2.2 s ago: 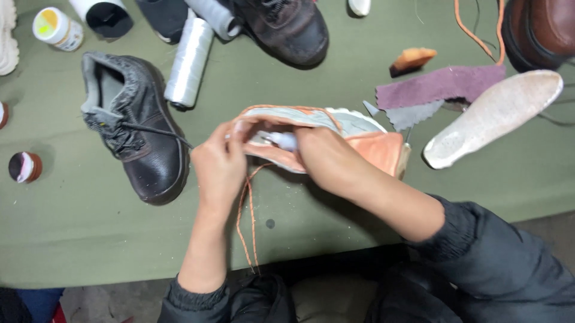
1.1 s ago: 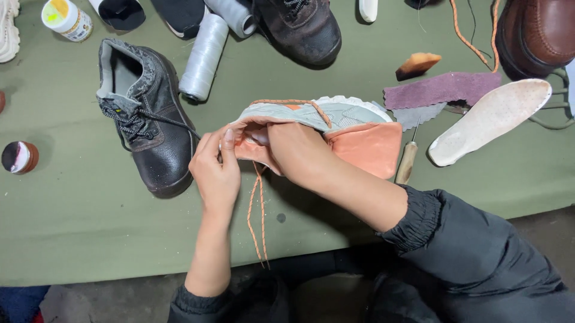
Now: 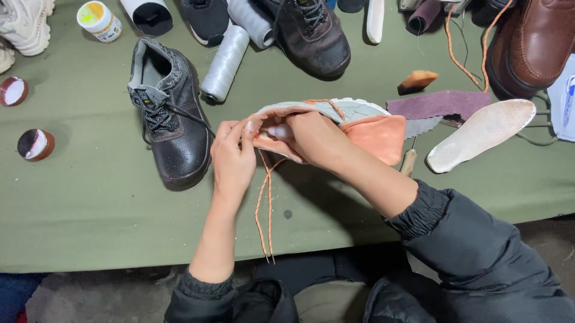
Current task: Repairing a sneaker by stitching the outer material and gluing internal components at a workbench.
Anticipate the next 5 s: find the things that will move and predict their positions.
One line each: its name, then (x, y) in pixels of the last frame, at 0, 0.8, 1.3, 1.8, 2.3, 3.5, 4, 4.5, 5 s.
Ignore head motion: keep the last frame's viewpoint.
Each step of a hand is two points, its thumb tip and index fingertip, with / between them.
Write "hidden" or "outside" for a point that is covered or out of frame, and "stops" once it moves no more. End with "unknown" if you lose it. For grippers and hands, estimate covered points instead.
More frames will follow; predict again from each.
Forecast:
grey and orange sneaker: (319, 128) (310, 124) (311, 128) (331, 145) (323, 149) (320, 144) (322, 148) (323, 158) (329, 159)
small white glue bottle: (281, 131) (385, 53) (362, 63) (363, 69) stops
left hand: (247, 123)/(255, 120) (242, 133)/(233, 114) (276, 163)/(263, 118) (311, 194)/(283, 157) (260, 171)/(261, 170) (256, 174)/(254, 157) (282, 190)/(257, 169) (308, 203)/(285, 168) (305, 203)/(288, 167)
right hand: (273, 136)/(283, 128) (381, 60)/(391, 51) (364, 74)/(377, 61) (372, 83)/(381, 62) (346, 175)/(342, 139) (319, 203)/(320, 207) (323, 198)/(332, 186) (331, 175)/(347, 172) (338, 177)/(352, 186)

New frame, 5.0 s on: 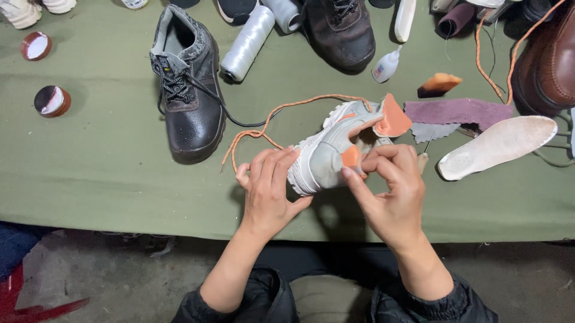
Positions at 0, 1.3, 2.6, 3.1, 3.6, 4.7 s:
grey and orange sneaker: (340, 148) (283, 126) (279, 128) (286, 57) (276, 83) (241, 86)
small white glue bottle: (386, 66) (389, 65) (393, 70) (402, 81) (418, 84) (395, 82)
left hand: (310, 191)/(297, 152) (243, 169)/(229, 136) (246, 166)/(217, 132) (243, 78)/(263, 72) (271, 137)/(231, 113) (254, 141)/(199, 125)
right hand: (348, 166)/(360, 177) (382, 74)/(395, 68) (389, 81)/(398, 75) (398, 84)/(413, 82) (415, 85)/(428, 89) (392, 83)/(404, 76)

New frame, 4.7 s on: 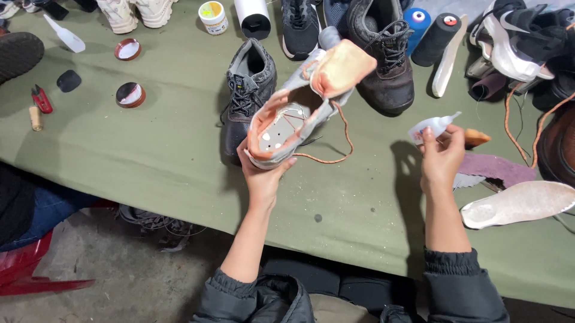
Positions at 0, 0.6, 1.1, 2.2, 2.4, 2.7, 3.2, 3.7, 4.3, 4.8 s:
grey and orange sneaker: (298, 109) (331, 147) (338, 146) (351, 169) (352, 169) (353, 168) (348, 168) (350, 172) (342, 169) (323, 139)
small white glue bottle: (430, 129) (400, 138) (395, 155) (342, 164) (344, 163) (344, 162) (339, 164) (339, 170) (374, 161) (410, 150)
left hand: (299, 157)/(255, 135) (299, 177)/(277, 136) (306, 177)/(289, 131) (313, 187)/(304, 136) (314, 187)/(305, 138) (313, 190)/(307, 141) (316, 198)/(308, 149) (323, 205)/(315, 150) (316, 200)/(306, 151) (289, 159)/(269, 124)
right hand: (427, 130)/(438, 126) (402, 150)/(408, 128) (391, 164)/(397, 146) (346, 178)/(351, 172) (350, 178)/(356, 172) (352, 178)/(356, 172) (348, 177)/(356, 171) (346, 181)/(351, 174) (379, 171)/(380, 151) (410, 162)/(420, 141)

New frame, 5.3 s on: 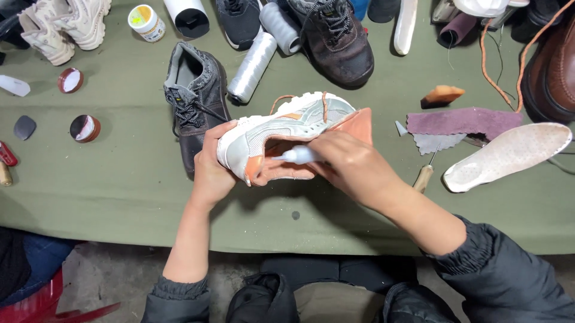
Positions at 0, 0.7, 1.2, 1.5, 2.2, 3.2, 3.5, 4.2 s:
grey and orange sneaker: (287, 136) (291, 135) (292, 134) (292, 135) (304, 142) (312, 170) (312, 174) (332, 173)
small white glue bottle: (300, 155) (286, 146) (289, 148) (291, 149) (295, 153) (381, 92) stops
left hand: (254, 172)/(234, 123) (252, 165)/(232, 116) (250, 167)/(233, 118) (251, 167)/(234, 120) (268, 175)/(247, 129) (303, 218)/(269, 183) (265, 216)/(255, 187) (307, 175)/(301, 180)
right hand: (312, 161)/(311, 148) (310, 147)/(309, 148) (303, 149)/(298, 144) (303, 151)/(299, 144) (317, 152)/(314, 148) (375, 100)/(389, 89) (401, 109)/(416, 96) (358, 172)/(358, 179)

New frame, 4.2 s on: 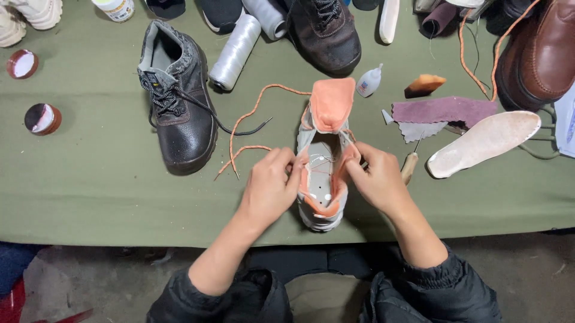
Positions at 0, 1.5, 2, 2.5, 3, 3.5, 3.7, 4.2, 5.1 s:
grey and orange sneaker: (323, 161) (333, 168) (333, 168) (332, 169) (325, 162) (320, 157) (309, 148) (305, 144) (302, 135)
left hand: (299, 164)/(292, 170) (206, 134)/(216, 128) (208, 176)/(204, 164) (308, 160)/(299, 157) (291, 139)/(289, 145) (283, 136)/(283, 141) (279, 136)/(277, 141) (288, 118)/(275, 106) (284, 105)/(273, 88)
right hand: (349, 160)/(350, 168) (474, 127)/(466, 112) (414, 202)/(419, 185) (357, 167)/(366, 164) (359, 133)/(354, 140) (347, 124)/(346, 132) (335, 122)/(335, 129) (337, 190)/(361, 160) (327, 175)/(324, 165)

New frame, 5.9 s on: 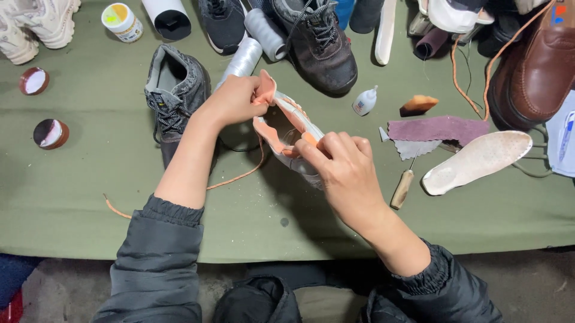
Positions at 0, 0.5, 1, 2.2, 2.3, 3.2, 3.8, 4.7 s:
grey and orange sneaker: (289, 130) (292, 132) (289, 132) (301, 144) (303, 145) (284, 167) (280, 161) (272, 155)
left hand: (262, 107)/(254, 106) (267, 108)/(257, 106) (261, 115)/(250, 111) (279, 127)/(274, 125) (280, 128)/(276, 126) (252, 160)/(244, 161) (297, 199)/(294, 188) (233, 163)/(230, 155)
right hand: (306, 157)/(300, 149) (314, 162)/(306, 157) (308, 172)/(294, 168) (346, 194)/(345, 192) (350, 193)/(349, 193) (350, 187)/(341, 183) (365, 132)/(387, 109) (306, 179)/(311, 176)

